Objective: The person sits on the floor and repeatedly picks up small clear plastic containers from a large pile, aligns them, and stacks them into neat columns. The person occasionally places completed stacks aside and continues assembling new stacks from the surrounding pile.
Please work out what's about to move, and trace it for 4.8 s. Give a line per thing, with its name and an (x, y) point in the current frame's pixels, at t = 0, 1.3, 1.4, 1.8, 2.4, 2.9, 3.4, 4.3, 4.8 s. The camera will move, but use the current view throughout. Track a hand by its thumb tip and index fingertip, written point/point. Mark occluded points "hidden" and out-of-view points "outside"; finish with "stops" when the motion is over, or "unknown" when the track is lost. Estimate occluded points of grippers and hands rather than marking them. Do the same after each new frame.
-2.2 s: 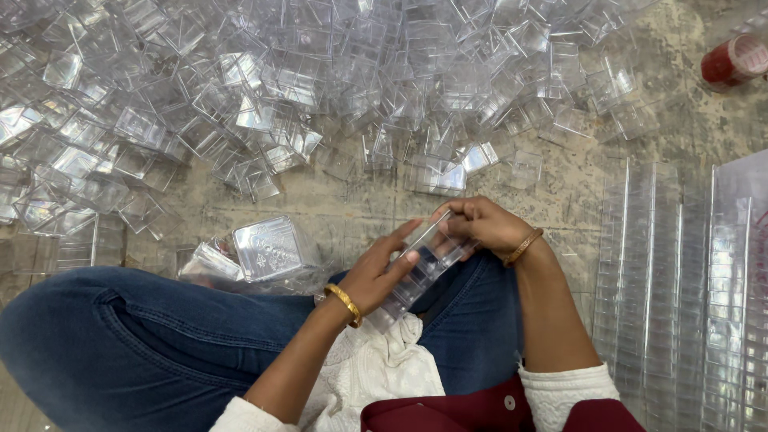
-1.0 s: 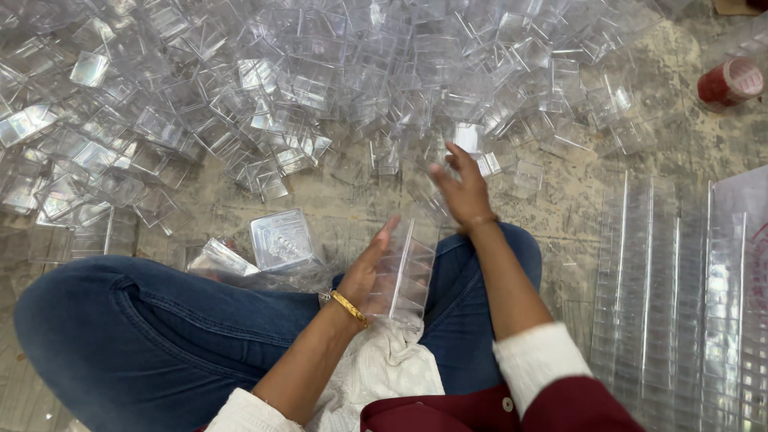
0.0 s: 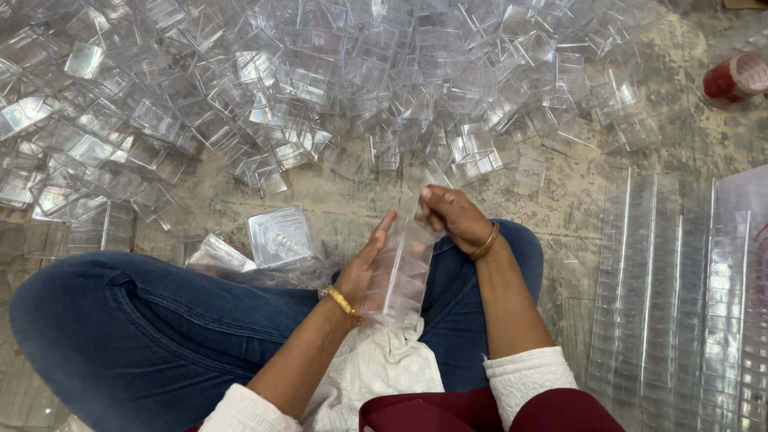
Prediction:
stack of clear plastic containers: (398, 274) (402, 283) (399, 285) (415, 273) (421, 270) (393, 267) (394, 260) (383, 259) (390, 265)
small clear plastic container: hidden (467, 197) (482, 197) (480, 214) (457, 248) hidden hidden hidden hidden
small clear plastic container: hidden (477, 149) (477, 149) (477, 149) (477, 149) (472, 148) (431, 182) hidden hidden
small clear plastic container: hidden hidden hidden hidden hidden hidden hidden (437, 190) (432, 163)
left hand: (379, 231)/(391, 212) (393, 239)/(410, 219) (401, 243)/(412, 219) (414, 271)/(417, 222) (448, 264)/(429, 199) (416, 209)/(402, 195) (416, 203)/(403, 169) (393, 195)/(379, 166) (407, 198)/(398, 166)
right hand: (425, 190)/(426, 211) (457, 210)/(503, 161) (470, 214)/(521, 166) (459, 256)/(500, 196) (452, 276)/(467, 222) (450, 158)/(480, 127) (436, 184)/(439, 188) (414, 222)/(423, 192) (441, 153)/(444, 158)

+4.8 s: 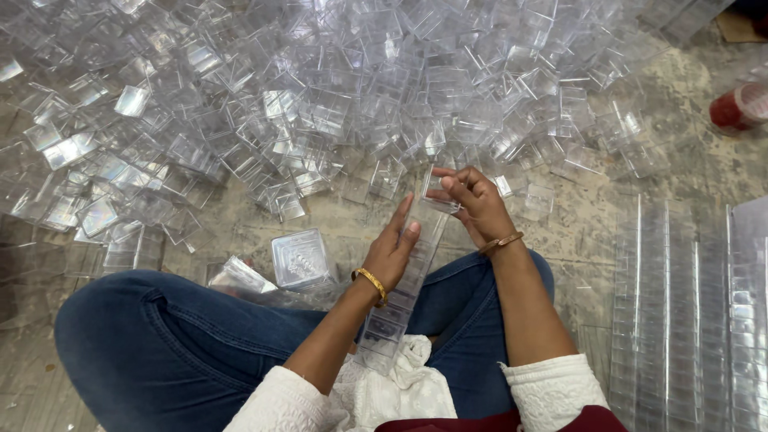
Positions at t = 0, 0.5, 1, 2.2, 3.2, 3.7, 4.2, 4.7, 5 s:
stack of clear plastic containers: (402, 288) (408, 279) (442, 266) (456, 301) (467, 310) (468, 314) (463, 327) (430, 317) (415, 321)
small clear plastic container: hidden hidden hidden hidden hidden hidden hidden (527, 296) (668, 289)
left hand: (418, 223)/(410, 192) (419, 244)/(408, 210) (401, 303)/(407, 275) (411, 298)/(433, 308) (423, 307)/(437, 314) (426, 312)/(441, 316) (419, 312)/(440, 335) (527, 317)/(511, 257) (505, 295)/(492, 268)
right hand: (451, 180)/(453, 185) (455, 201)/(442, 203) (516, 213)/(510, 202) (440, 375)/(447, 337) (493, 330)/(511, 302) (542, 303)/(591, 270) (569, 311)/(567, 305) (527, 310)/(519, 280) (639, 290)/(663, 274)

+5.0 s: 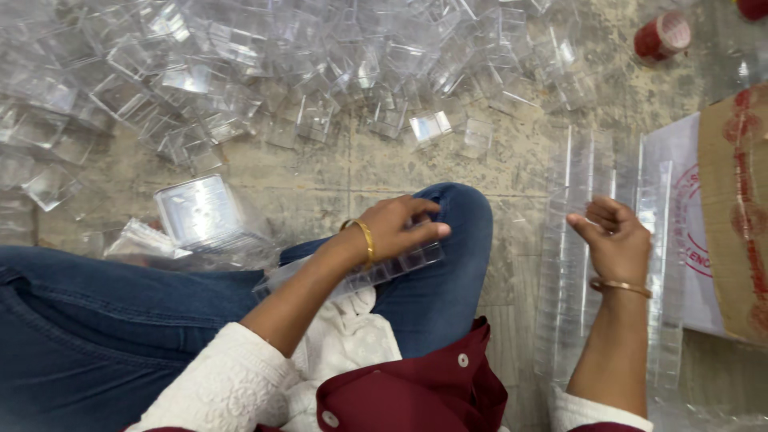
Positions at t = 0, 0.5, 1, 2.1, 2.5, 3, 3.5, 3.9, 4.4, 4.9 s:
stack of clear plastic containers: (356, 269) (354, 259) (354, 259) (358, 245) (359, 246) (360, 245) (359, 245) (361, 246) (359, 251) (353, 238)
small clear plastic container: (590, 216) (520, 216) (516, 215) (510, 214) (508, 213) (508, 213) hidden hidden hidden hidden
small clear plastic container: (476, 137) (476, 137) (476, 137) (461, 137) (545, 189) (530, 205) (520, 214) (541, 197) hidden hidden
small clear plastic container: hidden hidden hidden hidden hidden hidden hidden hidden (412, 131) (477, 155)
left hand: (445, 234)/(433, 209) (435, 216)/(425, 203) (435, 215)/(424, 205) (418, 188)/(413, 187) (418, 190)/(413, 190) (420, 190)/(411, 191) (420, 191)/(414, 189) (423, 192)/(416, 190) (424, 200)/(417, 192) (409, 175)/(404, 173)
right hand: (566, 220)/(587, 203) (518, 231)/(532, 195) (501, 216)/(537, 191) (445, 165)/(447, 101) (533, 186)/(562, 171) (503, 207)/(548, 186) (497, 215)/(539, 184) (526, 199)/(571, 166) (428, 156)/(391, 125) (458, 171)/(489, 127)

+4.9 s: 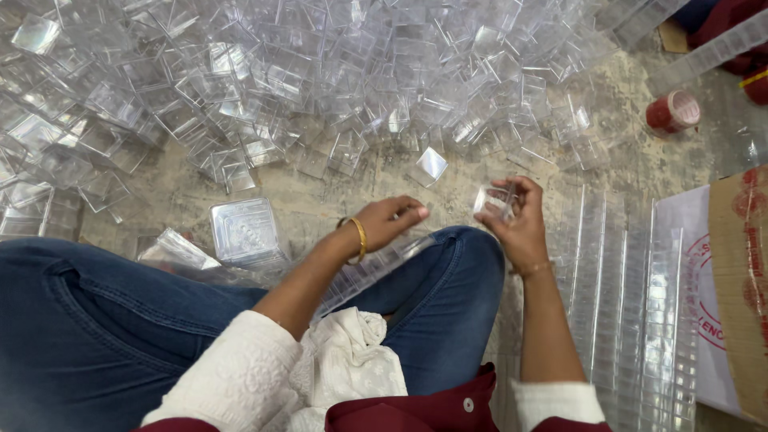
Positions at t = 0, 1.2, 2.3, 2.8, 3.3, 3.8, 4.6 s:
stack of clear plastic containers: (368, 269) (364, 271) (408, 268) (341, 212) (389, 181) (433, 164) (433, 161)
stack of clear plastic containers: (246, 234) (246, 234) (246, 234) (256, 232) (337, 183) (385, 162) (384, 161)
small clear plastic container: (494, 203) (427, 222) hidden hidden hidden hidden hidden
left hand: (429, 215)/(423, 212) (422, 216)/(434, 191) (345, 287)/(354, 300) (287, 270)/(260, 216) (340, 226)/(318, 172) (363, 210)/(355, 149) (223, 116)/(221, 99)
right hand: (475, 216)/(507, 178) (451, 230)/(438, 214) (395, 250)/(389, 214) (346, 249)/(344, 232) (360, 227)/(370, 222) (402, 205)/(417, 185) (321, 184)/(315, 125)

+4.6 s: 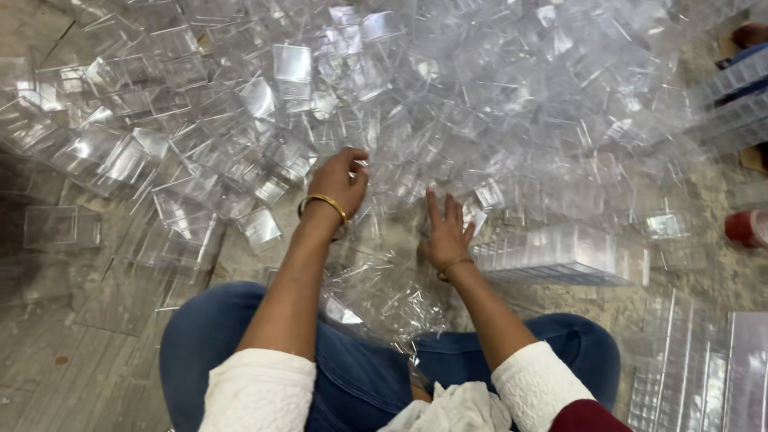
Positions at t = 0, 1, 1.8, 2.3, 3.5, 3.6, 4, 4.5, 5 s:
short stack of clear plastic containers: hidden (343, 218) (355, 252) (367, 252) (388, 284) (394, 282) (419, 269) (431, 281) (442, 288)
small clear plastic container: (462, 216) (654, 345) (653, 357) hidden hidden hidden hidden hidden hidden
small clear plastic container: hidden hidden hidden hidden (435, 303) (439, 302) (463, 267) (469, 283) hidden
left hand: (365, 169)/(365, 152) (367, 268)/(370, 236) (359, 276)/(370, 227) (363, 283)/(382, 239) (393, 306)/(388, 257) (393, 312)/(393, 259) (394, 294)/(405, 244) (408, 281)/(417, 252) (418, 288)/(432, 262)
right hand: (421, 239)/(431, 185) (625, 344)/(687, 330) (637, 358)/(676, 325) (587, 290)/(619, 256) (433, 333)/(452, 283) (433, 329)/(455, 283) (457, 291)/(479, 249) (486, 295)/(474, 259) (482, 294)/(459, 269)

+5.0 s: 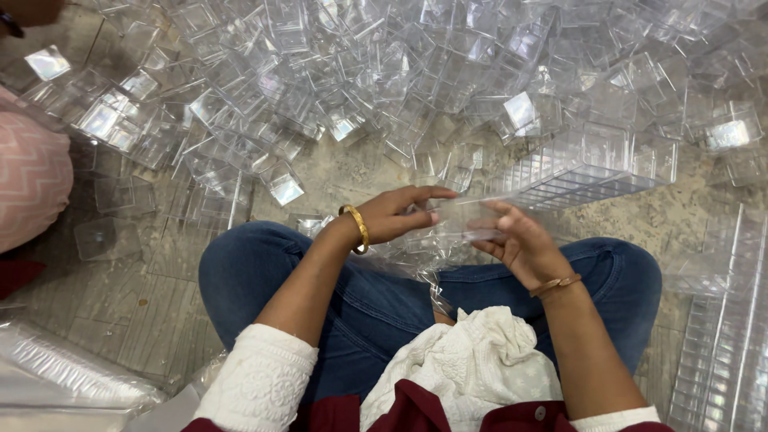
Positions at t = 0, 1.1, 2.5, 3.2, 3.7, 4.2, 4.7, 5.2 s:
short stack of clear plastic containers: (462, 221) (411, 185) (379, 180) (394, 213) (411, 227) (384, 225) (396, 238) (388, 222)
small clear plastic container: hidden hidden (412, 135) (460, 212) (456, 182) hidden hidden hidden
left hand: (435, 221)/(451, 196) (408, 162)/(406, 146) (368, 136)/(370, 138) (395, 155)/(392, 158) (428, 182)/(431, 168) (393, 160)/(389, 157) (424, 178)/(415, 151) (398, 158)/(392, 149)
right hand: (503, 222)/(482, 204) (445, 215)/(441, 177) (395, 155)/(393, 108) (459, 221)/(492, 180) (467, 189)/(474, 171) (429, 191)/(440, 153) (446, 149)/(435, 156) (406, 141)/(420, 125)

